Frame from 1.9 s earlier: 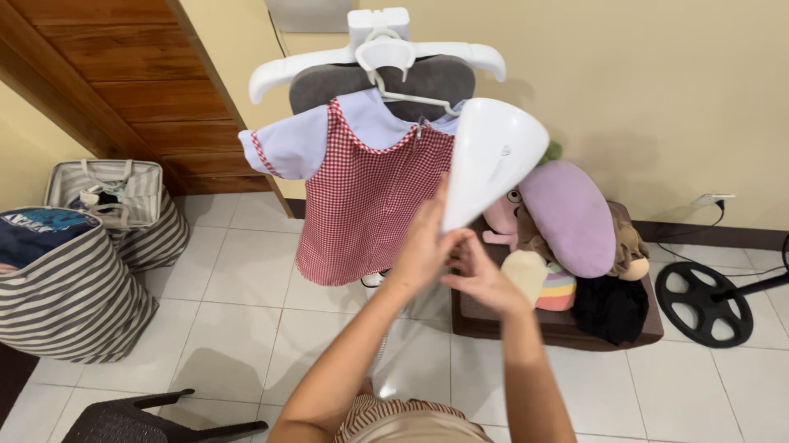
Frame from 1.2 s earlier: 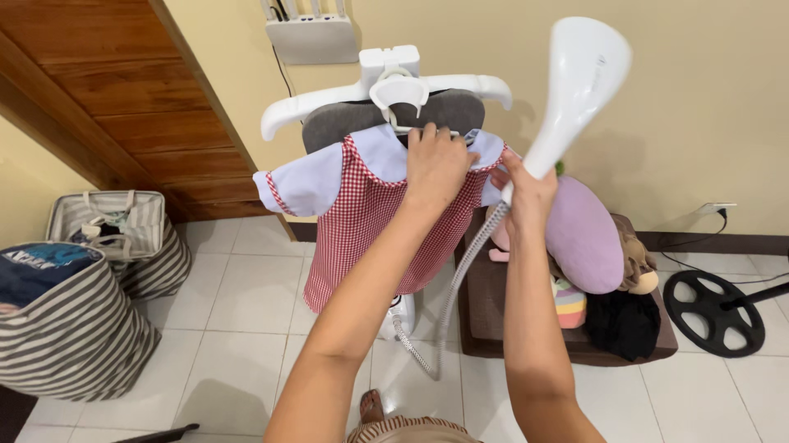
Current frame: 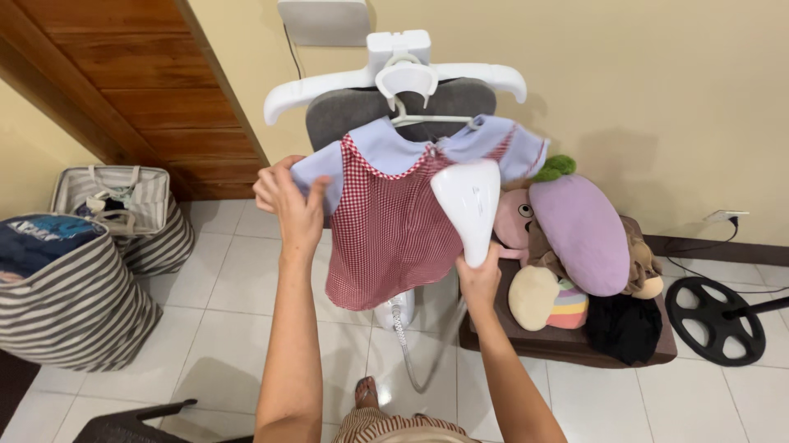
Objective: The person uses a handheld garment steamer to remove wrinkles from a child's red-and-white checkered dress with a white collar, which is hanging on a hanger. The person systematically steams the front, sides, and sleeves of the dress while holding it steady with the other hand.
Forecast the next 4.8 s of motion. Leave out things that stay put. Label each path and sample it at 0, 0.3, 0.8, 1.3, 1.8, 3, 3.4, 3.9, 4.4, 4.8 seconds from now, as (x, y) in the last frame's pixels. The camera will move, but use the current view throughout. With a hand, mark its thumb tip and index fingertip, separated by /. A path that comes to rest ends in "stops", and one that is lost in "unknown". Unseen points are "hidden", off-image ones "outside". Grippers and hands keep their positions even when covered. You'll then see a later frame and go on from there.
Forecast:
white handheld steamer head: (470, 206) (495, 207) (475, 244) (466, 237) (377, 297) (361, 301) (392, 299) (409, 254) (436, 249) (461, 260)
red-and-white checkered dress: (397, 207) (424, 211) (426, 199) (415, 211) (423, 209) (406, 212) (387, 205) (387, 205) (388, 206) (413, 217)
left hand: (323, 174)/(302, 163) (303, 190)/(304, 185) (352, 229)/(343, 216) (365, 267)/(358, 263) (375, 316)/(375, 308) (331, 335)/(326, 323) (390, 343)/(385, 333) (407, 308)/(398, 286) (433, 304)/(420, 282) (455, 307)/(442, 288)
right hand: (462, 251)/(482, 242) (472, 251)/(498, 240) (465, 285)/(481, 278) (466, 280)/(480, 274) (396, 345)/(408, 322) (360, 346)/(376, 334) (374, 363)/(395, 337) (477, 240)/(485, 222) (460, 236)/(466, 213) (487, 271)/(485, 265)

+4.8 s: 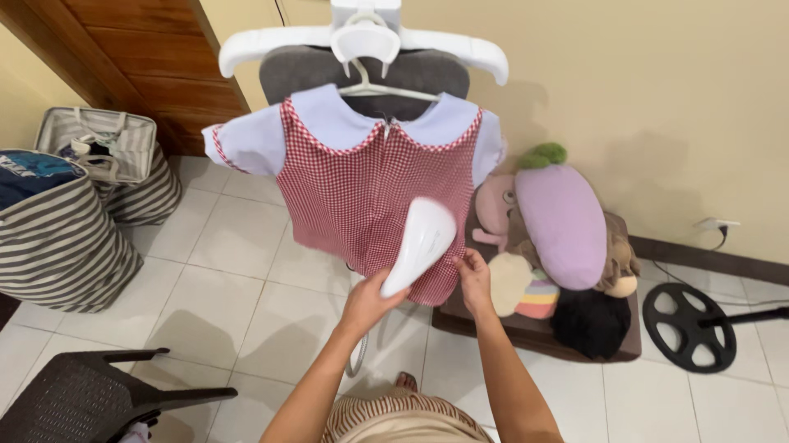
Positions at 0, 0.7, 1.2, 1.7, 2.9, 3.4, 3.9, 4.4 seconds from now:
white handheld steamer head: (422, 241) (448, 237) (447, 269) (436, 260) (441, 190) (432, 270) (419, 246) (349, 200)
red-and-white checkered dress: (372, 191) (366, 194) (369, 189) (373, 189) (375, 190) (358, 175) (358, 175) (370, 175)
left hand: (409, 287)/(400, 268) (443, 285)/(430, 266) (445, 307)/(432, 288) (436, 302)/(424, 285) (430, 246)/(416, 220) (414, 317)/(406, 298) (395, 292)/(385, 256) (297, 215)/(294, 214)
right hand: (456, 258)/(456, 252) (450, 300)/(449, 295) (457, 294)/(455, 289) (461, 291)/(461, 285) (458, 290)/(463, 287) (432, 321)/(429, 309) (394, 307)/(395, 282) (325, 258)/(343, 245)

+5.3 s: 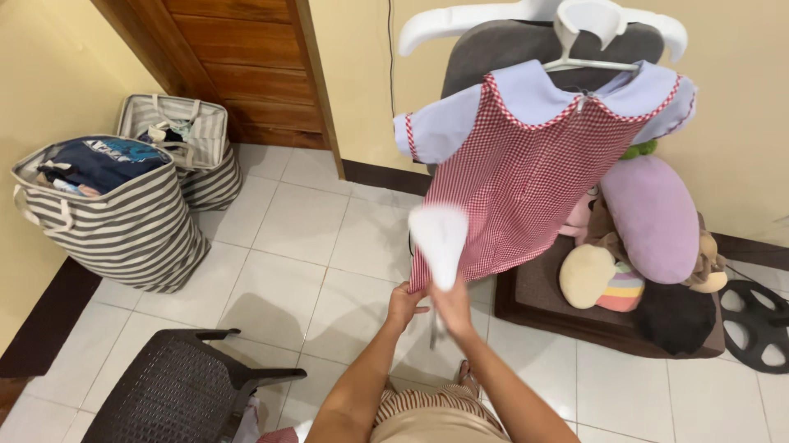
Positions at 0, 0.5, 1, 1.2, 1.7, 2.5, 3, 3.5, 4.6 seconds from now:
white handheld steamer head: (439, 240) (461, 185) (469, 223) (520, 163) (469, 266) (529, 144) (485, 206) (451, 262) (509, 249)
red-and-white checkered dress: (530, 170) (525, 167) (515, 169) (506, 169) (496, 175) (505, 181) (507, 175) (494, 182) (442, 175)
left hand: (427, 289)/(426, 287) (417, 293)/(417, 291) (415, 293)/(417, 288) (416, 296)/(417, 288) (390, 281)/(386, 274) (455, 309)/(451, 303) (454, 304)/(448, 297) (439, 306)/(432, 298) (411, 289)/(409, 274)
right hand: (431, 280)/(442, 273) (443, 240)/(455, 235) (463, 269)/(470, 260) (492, 219)/(504, 213) (471, 305)/(475, 300) (502, 210)/(517, 207) (476, 254)/(492, 245) (449, 304)/(465, 293) (500, 298)/(505, 294)

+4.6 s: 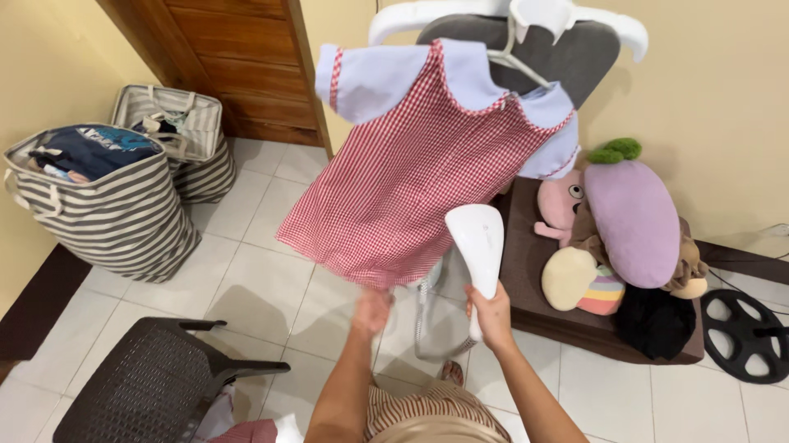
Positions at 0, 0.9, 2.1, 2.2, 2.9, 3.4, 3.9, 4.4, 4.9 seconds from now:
white handheld steamer head: (477, 244) (492, 246) (567, 208) (593, 184) (497, 145) (478, 138) (457, 202) (434, 145) (474, 199)
red-and-white checkered dress: (417, 170) (444, 179) (468, 180) (479, 175) (534, 145) (506, 156) (507, 144) (486, 158) (477, 155)
left hand: (382, 281)/(384, 267) (456, 309)/(455, 294) (464, 306)/(452, 300) (456, 239)/(448, 232) (406, 115)/(403, 110) (393, 93)/(390, 84) (365, 107)/(363, 95) (350, 110)/(359, 107) (357, 141)/(343, 126)
right hand: (465, 291)/(472, 288) (488, 279)/(494, 275) (540, 251)/(554, 246) (562, 231)/(579, 228) (488, 192)/(515, 171) (466, 182)/(491, 169) (449, 242)/(474, 221) (458, 192)/(462, 157) (463, 247)/(487, 223)

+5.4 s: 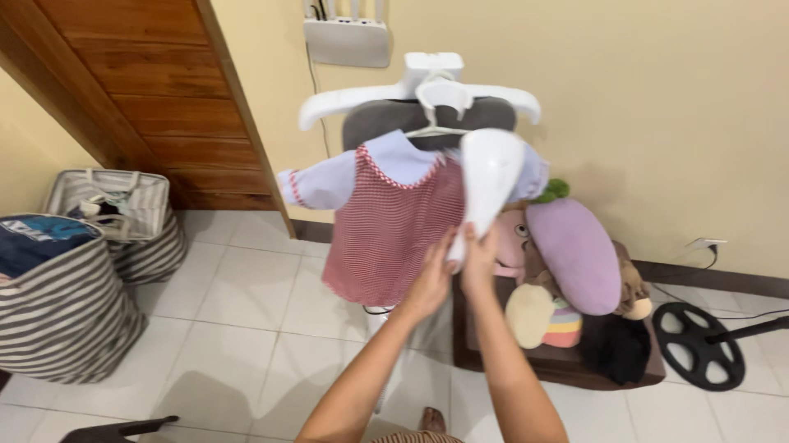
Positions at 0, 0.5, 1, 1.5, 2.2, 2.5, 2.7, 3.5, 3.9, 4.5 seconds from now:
white handheld steamer head: (488, 176) (500, 194) (504, 200) (473, 209) (433, 190) (408, 211) (427, 188) (401, 222) (369, 223) (393, 246)
red-and-white checkered dress: (401, 215) (401, 215) (401, 215) (429, 198) (445, 198) (433, 199) (434, 198) (444, 199) (437, 198) (431, 198)
left hand: (455, 261)/(452, 228) (462, 262)/(459, 233) (399, 199)/(379, 180) (347, 151)/(347, 139) (336, 164)/(340, 162) (333, 163)/(336, 161) (333, 165)/(335, 164) (325, 190)/(318, 170) (301, 194)/(310, 189) (294, 198)/(281, 187)
right hand: (470, 224)/(478, 214) (472, 239)/(485, 223) (479, 242)/(492, 226) (459, 247)/(474, 230) (415, 241)/(433, 219) (404, 251)/(426, 229) (407, 241)/(428, 219) (395, 260)/(418, 238) (366, 268)/(395, 243) (392, 287)/(417, 264)

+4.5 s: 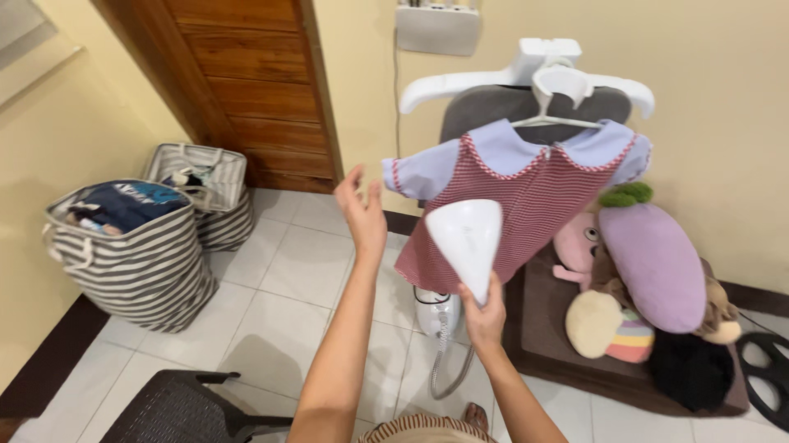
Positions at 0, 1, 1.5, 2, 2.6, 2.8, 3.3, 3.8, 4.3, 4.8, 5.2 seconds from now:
white handheld steamer head: (467, 242) (597, 174) (629, 201) (633, 184) (523, 209) (488, 249) (466, 212) (436, 240) (467, 296) (620, 205) (521, 304)
left hand: (381, 185)/(369, 174) (605, 263)/(578, 218) (627, 264)/(605, 236) (635, 253)/(613, 224) (520, 262)/(511, 245) (490, 294)/(481, 276) (458, 274)/(451, 252) (428, 296)/(422, 278) (462, 337)/(457, 323) (591, 277)/(577, 251) (533, 339)/(519, 326)
right hand: (463, 283)/(490, 264) (580, 234)/(594, 221) (606, 253)/(612, 242) (612, 241)/(617, 228) (508, 262)/(528, 244) (479, 293)/(496, 275) (453, 275)/(477, 251) (425, 297)/(449, 275) (454, 337)/(465, 322) (579, 266)/(596, 258) (525, 340)/(527, 335)

